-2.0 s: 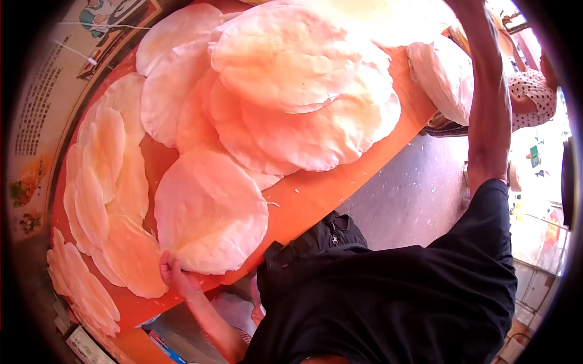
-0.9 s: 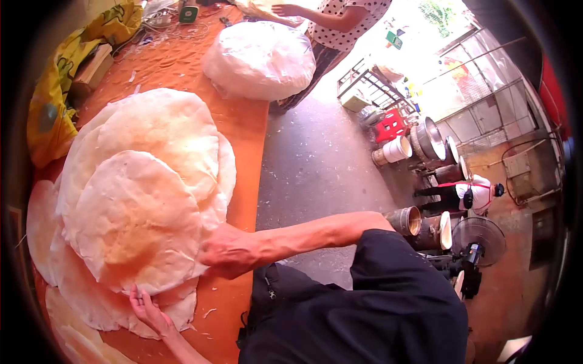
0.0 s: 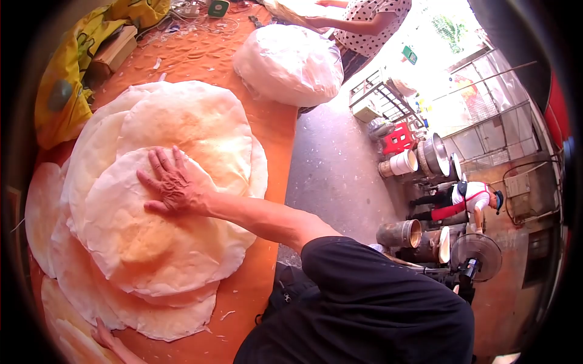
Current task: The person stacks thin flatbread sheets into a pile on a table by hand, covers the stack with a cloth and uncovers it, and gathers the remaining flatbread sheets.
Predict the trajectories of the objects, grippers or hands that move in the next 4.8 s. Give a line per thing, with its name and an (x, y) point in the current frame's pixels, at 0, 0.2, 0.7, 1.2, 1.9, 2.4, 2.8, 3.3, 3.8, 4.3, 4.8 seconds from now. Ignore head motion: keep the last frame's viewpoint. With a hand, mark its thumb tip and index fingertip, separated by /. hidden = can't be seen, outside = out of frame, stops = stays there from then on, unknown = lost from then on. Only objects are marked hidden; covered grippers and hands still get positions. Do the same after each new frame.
round thin flatbread: (68, 318) (68, 318) hidden outside outside (65, 283) (103, 253) (111, 361) (111, 361) hidden hidden
round thin flatbread: (159, 311) (159, 311) (159, 311) (159, 311) (159, 311) (159, 311) (151, 310) (140, 324) (134, 347) (83, 213) (100, 244)
round thin flatbread: (42, 214) (42, 214) (42, 214) (42, 214) (42, 214) (42, 214) (42, 214) (42, 214) (42, 214) (42, 214) (52, 233)
right hand: (148, 208)/(143, 171) (149, 207)/(144, 170) (154, 204)/(151, 174) outside outside unknown

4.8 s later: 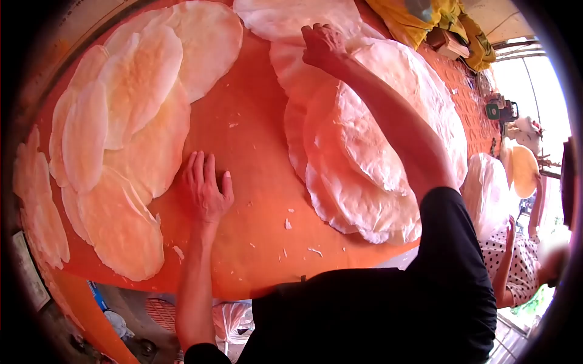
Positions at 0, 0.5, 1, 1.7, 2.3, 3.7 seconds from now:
round thin flatbread: (296, 16) (336, 79) (370, 152) (367, 161) (367, 161) hidden
round thin flatbread: (296, 64) (296, 64) (296, 64) (296, 64) hidden (358, 202)
right hand: (308, 49)/(308, 37) outside (393, 141)/(391, 120) (371, 14)/(376, 9) unknown

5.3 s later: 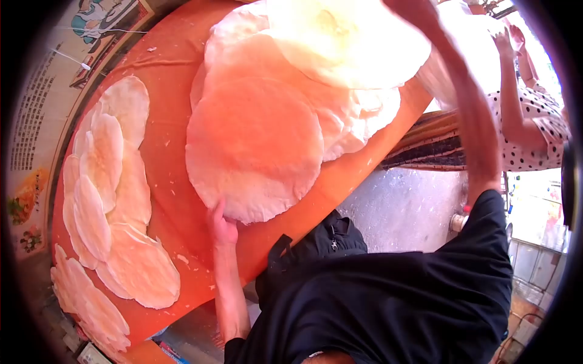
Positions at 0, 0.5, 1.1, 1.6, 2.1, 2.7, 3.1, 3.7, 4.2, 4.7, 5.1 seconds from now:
round thin flatbread: (255, 150) (254, 149) (254, 149) (247, 132) outside (267, 87) (267, 87) (267, 87) hidden hidden hidden
round thin flatbread: (346, 41) (291, 30) (324, 28) (305, 61) (305, 61) hidden hidden hidden hidden hidden hidden
round thin flatbread: (141, 266) (141, 266) (141, 266) (141, 266) (141, 266) (141, 266) (142, 269) (142, 267) (168, 121) (253, 105) (253, 105)
round thin flatbread: (92, 217) (92, 217) (92, 217) (92, 217) (92, 217) (92, 217) (92, 217) (92, 217) (92, 217) (92, 217) (100, 206)
left hand: (221, 199)/(220, 190) (221, 198)/(220, 189) (222, 199)/(219, 188) (220, 181)/(230, 168) (208, 216)/(211, 209) (208, 222)/(209, 216) (174, 277)/(165, 275) (182, 310)/(177, 310) (161, 278)/(157, 276) (118, 222)/(109, 220) (112, 197)/(103, 188)
right hand: outside (358, 40)/(346, 34) (354, 52)/(341, 44) (261, 163)/(267, 161) outside (271, 97)/(260, 80) (169, 254)/(175, 248) (145, 262)/(151, 259) (154, 77)/(158, 65) (251, 184)/(245, 167) (184, 217)/(178, 205)

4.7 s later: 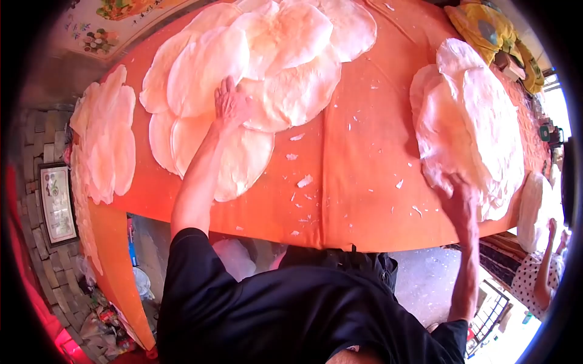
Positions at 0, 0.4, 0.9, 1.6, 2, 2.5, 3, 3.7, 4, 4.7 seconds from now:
round thin flatbread: (208, 71) (228, 67) (244, 81) (314, 138) (304, 49) (323, 35) (474, 133) stops
round thin flatbread: (293, 91) (293, 91) (306, 81) (383, 113) (431, 129) (495, 144) hidden hidden hidden hidden
round thin flatbread: (228, 155) (228, 155) (228, 155) (228, 155) (228, 155) (228, 155) (228, 155) (221, 139) (209, 140) (207, 133)
left hand: (248, 96)/(237, 85) (274, 70)/(272, 55) (279, 85)/(291, 68) (372, 166)/(382, 157) (299, 107)/(284, 76) outside (482, 192)/(499, 187) (256, 173)/(256, 165) (243, 176)/(242, 171) (201, 70)/(193, 60)
right hand: (441, 188)/(445, 174) (372, 161)/(376, 148) (320, 88)/(316, 93) (394, 153)/(385, 149) (485, 131)/(481, 126) (475, 172)/(480, 153) (391, 216)/(407, 194) (312, 182)/(315, 175) (255, 140)/(266, 145) (241, 142)/(245, 150)

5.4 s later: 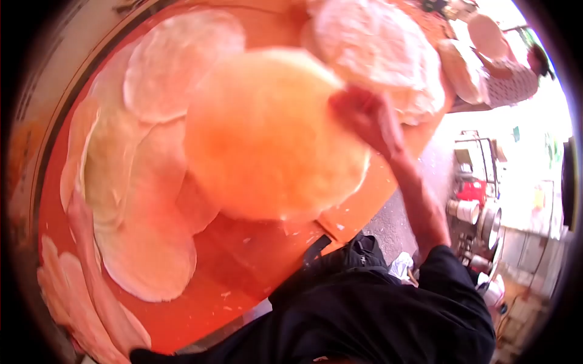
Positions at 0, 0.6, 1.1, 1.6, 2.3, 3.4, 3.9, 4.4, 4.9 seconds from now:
round thin flatbread: (276, 135) (445, 54) (415, 74) (415, 74) hidden hidden hidden hidden hidden
round thin flatbread: (178, 64) (178, 64) (178, 64) (178, 64) (178, 64) (178, 64) (178, 50) (308, 37) (414, 62)
round thin flatbread: (80, 155) (189, 224) (220, 234) (251, 214) (371, 123) (377, 54) (377, 54) (377, 54) hidden
round thin flatbread: (164, 164) (259, 165) (289, 158) hidden hidden hidden hidden hidden hidden
round thin flatbread: hidden (125, 154) (125, 154) (125, 154) (125, 154) (106, 164) (132, 163) (254, 131) (442, 119)
left hand: (98, 191)/(92, 182) (263, 256)/(267, 245) (310, 256)/(309, 235) (348, 250)/(349, 232) (437, 230)/(425, 198) (120, 189)/(116, 184) (152, 223)/(150, 223) unknown
right hand: (336, 103)/(337, 108) (411, 79)/(411, 74) (371, 141)/(364, 136) (464, 20)/(462, 14) (431, 97)/(424, 95) (250, 56)/(250, 62) (227, 15)/(228, 20) unknown

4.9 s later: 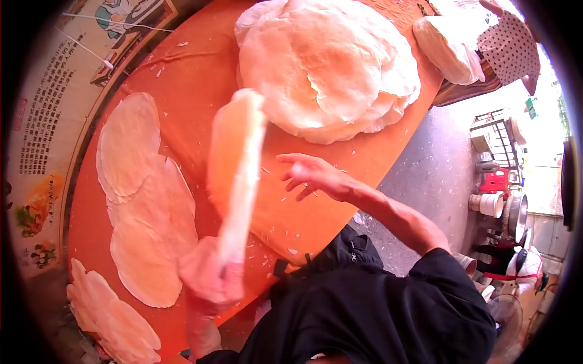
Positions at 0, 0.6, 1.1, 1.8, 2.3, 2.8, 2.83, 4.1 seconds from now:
round thin flatbread: (237, 168) (319, 134) (307, 60) (283, 79) stops
round thin flatbread: (128, 144) (128, 144) (128, 144) (128, 144) (145, 180) (148, 179) (146, 181) (138, 180)
round thin flatbread: (146, 259) (146, 259) (146, 259) (146, 259) (146, 259) (152, 276) (152, 276) (162, 241)
round thin flatbread: (169, 200) (169, 200) (169, 200) (166, 216) (184, 221) (184, 221) (184, 221) (211, 215)
left hand: (236, 250)/(233, 248) (334, 267)/(321, 246) (207, 231)/(192, 222) (190, 259)/(189, 260) (202, 264)/(183, 259) (186, 265)/(172, 256) (185, 264)/(172, 255) (252, 260)/(253, 251)
right hand: (299, 162)/(281, 168) (353, 86)/(332, 72) (328, 31)/(321, 21) (186, 160)/(190, 178) (143, 143)/(143, 140) (152, 152)/(152, 146) (145, 152)/(145, 147) (169, 183)/(181, 186)

